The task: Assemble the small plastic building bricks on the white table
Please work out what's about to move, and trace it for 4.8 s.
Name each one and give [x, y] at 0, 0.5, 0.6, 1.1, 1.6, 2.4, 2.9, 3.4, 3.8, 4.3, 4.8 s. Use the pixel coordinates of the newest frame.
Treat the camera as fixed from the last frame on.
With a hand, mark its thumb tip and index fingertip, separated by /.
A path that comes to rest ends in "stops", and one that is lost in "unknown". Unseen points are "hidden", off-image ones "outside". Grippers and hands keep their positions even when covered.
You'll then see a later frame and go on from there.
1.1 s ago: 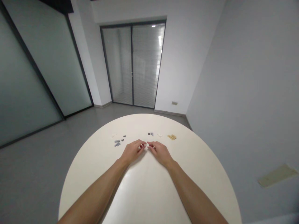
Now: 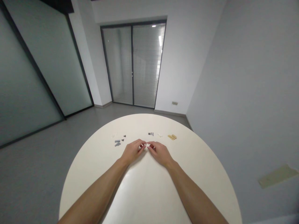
small white brick: hidden hidden hidden hidden hidden hidden hidden hidden hidden [149, 144] [159, 139]
right hand: [149, 147]/[147, 144] [149, 146]/[147, 145] [149, 146]/[147, 146] [149, 148]/[148, 148] [150, 148]/[149, 147] [149, 146]/[146, 143] [150, 146]/[147, 143] [149, 146]/[148, 143] [150, 146]/[148, 143] [149, 146]/[148, 143] [160, 141]/[160, 138]

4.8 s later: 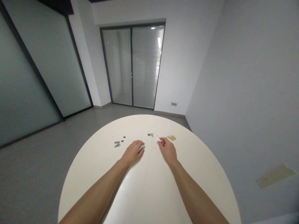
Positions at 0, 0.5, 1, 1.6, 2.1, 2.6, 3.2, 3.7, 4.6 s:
long grey brick: [117, 142] [117, 142] [117, 142] [117, 142] [117, 142] [117, 142] hidden hidden [144, 146]
small white brick: [159, 140] [162, 140] [165, 136] [161, 134] stops
left hand: [143, 149]/[145, 146] [143, 150]/[145, 146] [144, 149]/[146, 147] [144, 149]/[146, 148] [143, 149]/[145, 148] [143, 149]/[145, 148] [130, 143]/[129, 140] [125, 143]/[124, 141] [142, 148]/[147, 146]
right hand: [160, 141]/[159, 139] [164, 141]/[163, 141] [167, 136]/[165, 136] [163, 135]/[162, 135] [163, 136]/[161, 136] [163, 137]/[161, 137] [160, 146]/[157, 144] [160, 147]/[157, 144] [153, 148]/[151, 146]

